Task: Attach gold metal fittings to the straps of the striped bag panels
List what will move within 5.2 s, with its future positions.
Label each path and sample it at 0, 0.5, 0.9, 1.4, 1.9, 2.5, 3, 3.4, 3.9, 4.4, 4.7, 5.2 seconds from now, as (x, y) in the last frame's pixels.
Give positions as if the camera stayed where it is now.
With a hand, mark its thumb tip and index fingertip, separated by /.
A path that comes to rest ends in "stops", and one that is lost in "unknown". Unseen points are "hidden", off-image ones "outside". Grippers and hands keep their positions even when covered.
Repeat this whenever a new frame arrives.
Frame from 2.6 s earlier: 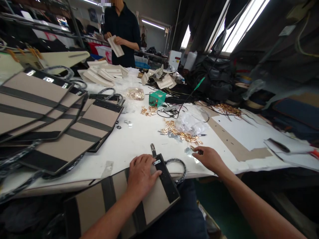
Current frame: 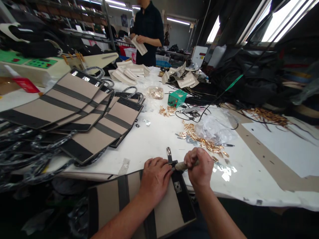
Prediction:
striped beige and black bag panel: (142, 202) (139, 193) (144, 200) (150, 208) (146, 208) (143, 213) (143, 215) (142, 213) stops
dark-handled hand tool: (184, 165) (184, 167) (182, 168) (179, 171) (173, 164) (178, 174) (175, 168) (180, 168) (180, 170) (190, 178) (190, 186) (190, 189)

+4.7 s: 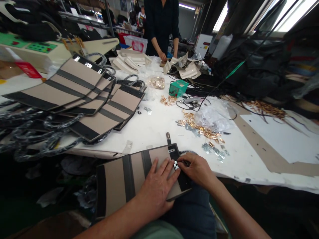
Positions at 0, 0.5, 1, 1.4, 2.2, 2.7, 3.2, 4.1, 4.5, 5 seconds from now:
dark-handled hand tool: (186, 163) (186, 166) (185, 169) (185, 167) (186, 158) (188, 159) (179, 165) (214, 182) (209, 207) (179, 167)
square silver backing plate: (176, 165) (176, 167) (176, 166) (176, 166) (176, 168) (176, 168) (176, 167) (176, 167) (177, 169) (166, 170)
left hand: (177, 202)/(181, 170) (178, 202)/(180, 170) (178, 200)/(179, 170) (177, 201)/(178, 171) (177, 201)/(179, 171) (175, 201)/(177, 174) (176, 201)/(178, 171) (177, 203)/(177, 174) (167, 197)/(171, 168) unknown
right hand: (180, 163)/(176, 162) (181, 166)/(177, 163) (181, 167)/(176, 163) (182, 167)/(178, 164) (199, 142)/(197, 152) (185, 146)/(185, 160) (166, 159)/(171, 172) (199, 172)/(201, 187) (192, 197)/(192, 192) unknown

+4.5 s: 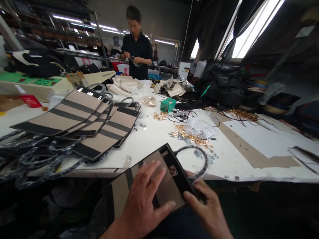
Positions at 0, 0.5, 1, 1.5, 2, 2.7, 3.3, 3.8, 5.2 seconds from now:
striped beige and black bag panel: (147, 189) (214, 238) (179, 192) (182, 184) (182, 180) (181, 180) (184, 185) stops
dark-handled hand tool: (200, 196) (175, 170) (160, 155) (172, 161) (163, 163) (159, 158) (174, 157) (169, 164) (178, 167)
square silver backing plate: (173, 171) (164, 175) (157, 179) (159, 174) hidden hidden (158, 174) stops
left hand: (167, 197)/(167, 169) (134, 222)/(171, 168) (154, 185)/(158, 187) (156, 176)/(160, 181) (157, 173)/(161, 176) (156, 175)/(159, 176) (158, 177)/(160, 181) unknown

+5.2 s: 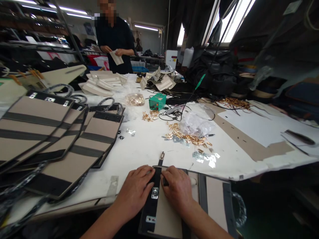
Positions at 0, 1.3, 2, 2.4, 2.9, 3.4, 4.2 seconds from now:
striped beige and black bag panel: (189, 206) (186, 201) (187, 201) (186, 205) (185, 207) (185, 208) (186, 212)
dark-handled hand tool: (177, 181) (187, 145) (188, 144) (162, 165) (163, 165) (164, 167) (167, 171)
narrow silver backing plate: hidden hidden (183, 145) (153, 172) (155, 173) (155, 174) (158, 174)
left hand: (150, 181)/(157, 172) (150, 185)/(156, 170) (150, 186)/(155, 172) (151, 187)/(154, 169) (152, 187)/(154, 170) (153, 187)/(154, 171) (156, 176)/(158, 173)
right hand: (164, 176)/(162, 177) (186, 146)/(184, 143) (186, 145)/(183, 146) (157, 174)/(155, 175) (158, 173)/(157, 175) (160, 173)/(160, 173) (164, 175)/(161, 175)

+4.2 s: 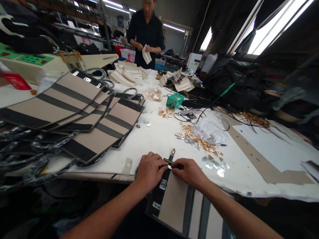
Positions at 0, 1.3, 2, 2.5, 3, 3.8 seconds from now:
striped beige and black bag panel: (192, 207) (193, 202) (192, 202) (190, 197) stops
dark-handled hand tool: (178, 166) (181, 162) (179, 159) (176, 159) (167, 158) (176, 159)
left hand: (167, 167)/(169, 165) (166, 162)/(165, 157) (169, 165)/(165, 165) (169, 165)/(165, 163) unknown
right hand: (175, 169)/(172, 168) (176, 154)/(174, 165) (178, 150)/(179, 165) (176, 154)/(176, 167) (155, 155)/(160, 164) (170, 155)/(172, 166)

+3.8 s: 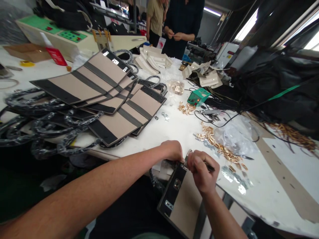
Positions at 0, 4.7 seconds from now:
striped beige and black bag panel: (205, 207) (106, 75)
left hand: (183, 162)/(180, 162) (199, 179)/(199, 168)
right hand: (196, 158)/(197, 170) (204, 230)/(188, 228)

